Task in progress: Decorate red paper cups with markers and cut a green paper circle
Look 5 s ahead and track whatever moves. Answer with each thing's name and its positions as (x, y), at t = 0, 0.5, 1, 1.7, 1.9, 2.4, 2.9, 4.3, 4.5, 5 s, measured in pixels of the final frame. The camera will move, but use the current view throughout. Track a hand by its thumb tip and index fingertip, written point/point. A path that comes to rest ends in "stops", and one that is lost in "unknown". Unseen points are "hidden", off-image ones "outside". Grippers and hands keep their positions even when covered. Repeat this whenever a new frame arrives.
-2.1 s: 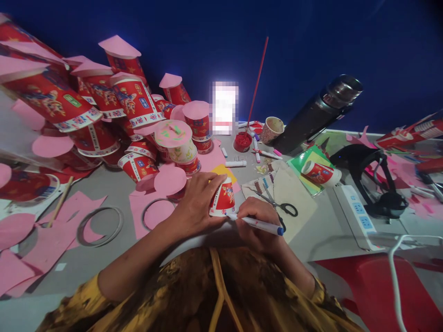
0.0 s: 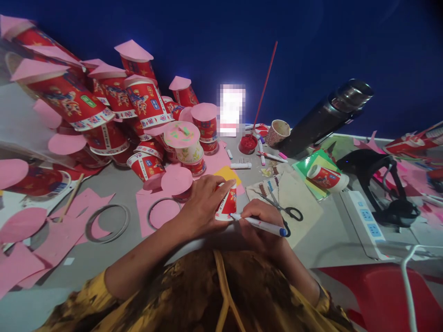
white marker with blue end: (260, 224) (259, 225) (257, 225) (256, 224) (255, 226) (258, 223) (258, 223) (257, 222) (273, 212) (258, 198)
right hand: (243, 220)/(242, 223) (243, 221)/(242, 225) (240, 222)/(240, 227) (240, 222)/(241, 228) (240, 223)/(241, 230) (243, 219)/(245, 227) (243, 221)/(245, 227) (243, 218)/(244, 224) (255, 204)/(252, 203) (235, 212)/(246, 185)

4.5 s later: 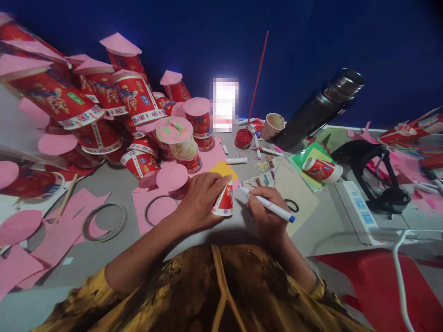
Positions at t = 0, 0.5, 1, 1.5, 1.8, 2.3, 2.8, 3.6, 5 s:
red printed paper cup: (224, 200) (224, 192) (223, 196) (232, 189) (224, 182) (220, 177) (223, 180) (224, 182) (224, 186)
white marker with blue end: (267, 204) (253, 191) (244, 192) (259, 186) (260, 183) (285, 180) (275, 192) (271, 192) (268, 196)
left hand: (225, 207)/(233, 179) (227, 206)/(226, 173) (227, 210)/(223, 173) (219, 211)/(222, 171) (219, 199)/(210, 166) (220, 197)/(208, 160) (224, 198)/(212, 164) (227, 203)/(216, 164) (219, 205)/(219, 167)
right hand: (250, 197)/(247, 196) (231, 206)/(240, 179) (224, 224)/(234, 177) (248, 212)/(249, 168) (245, 209)/(254, 165) (271, 179)/(262, 179) (257, 192)/(254, 191) (253, 191)/(253, 194) (250, 196)/(249, 200)

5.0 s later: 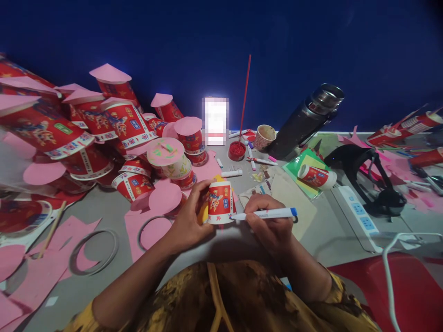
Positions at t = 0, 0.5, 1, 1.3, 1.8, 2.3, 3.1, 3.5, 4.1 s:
left hand: (216, 224)/(214, 184) (216, 223)/(213, 184) (220, 223)/(214, 184) (220, 223)/(214, 184) (222, 225)/(215, 185) (219, 226)/(217, 187) (219, 227)/(219, 189) stops

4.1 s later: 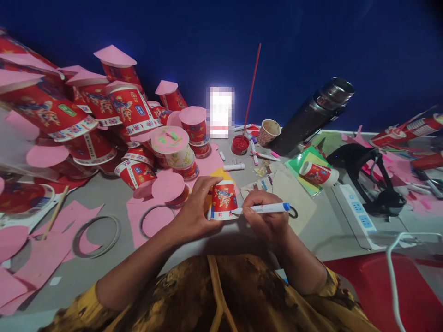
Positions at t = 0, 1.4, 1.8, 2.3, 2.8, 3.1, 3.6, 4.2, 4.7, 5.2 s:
white marker with blue end: (261, 208) (259, 210) (259, 210) (265, 208) (268, 207) (263, 208) (261, 210) (267, 205) (254, 217) (252, 216)
right hand: (244, 208)/(245, 215) (242, 210)/(244, 218) (244, 210)/(245, 218) (247, 208)/(249, 215) (250, 206)/(251, 213) (247, 207)/(247, 215) (244, 208)/(245, 217) (250, 202)/(251, 209) (237, 215)/(238, 220) (236, 216)/(237, 221)

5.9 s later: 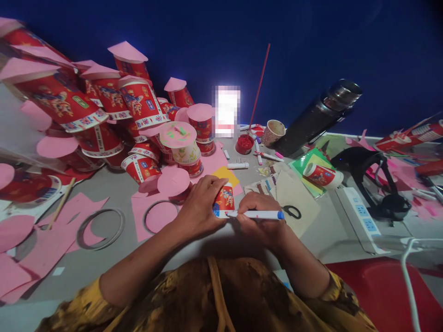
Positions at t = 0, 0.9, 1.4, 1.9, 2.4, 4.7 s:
red printed paper cup: (224, 200) (225, 203) (226, 204) (226, 204) (226, 202) (208, 213)
white marker with blue end: (255, 214) (254, 215) (254, 214) (253, 213) (259, 212) (266, 193)
left hand: (227, 211)/(230, 182) (229, 213)/(233, 185) (229, 214)/(234, 186) (230, 214)/(233, 185) (228, 211)/(232, 182) (195, 203)/(220, 175)
right hand: (239, 214)/(240, 218) (237, 214)/(239, 220) (238, 212)/(239, 219) (238, 212)/(240, 219) (241, 210)/(243, 216) (266, 196)/(261, 194)

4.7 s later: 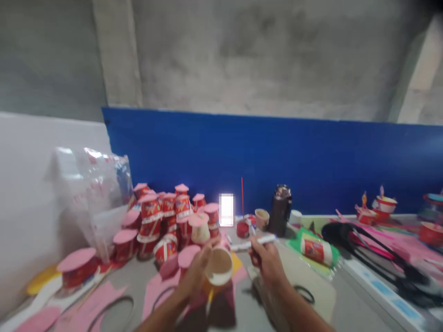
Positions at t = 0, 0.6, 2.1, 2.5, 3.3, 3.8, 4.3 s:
red printed paper cup: (219, 268) (223, 254) (227, 259) (227, 259) (227, 260) (229, 256) (232, 257)
white marker with blue end: (253, 243) (258, 257) (257, 264) (259, 262) (261, 262) (264, 260) (266, 241)
left hand: (212, 244)/(227, 242) (238, 279)/(224, 230) (241, 288)/(228, 233) (242, 291)/(228, 232) (242, 294)/(229, 232) (238, 281)/(229, 232) (233, 275)/(230, 239)
right hand: (249, 238)/(254, 250) (243, 258)/(242, 263) (243, 263)/(242, 270) (245, 261)/(244, 269) (246, 261)/(245, 269) (249, 259)/(247, 265) (254, 238)/(255, 247)

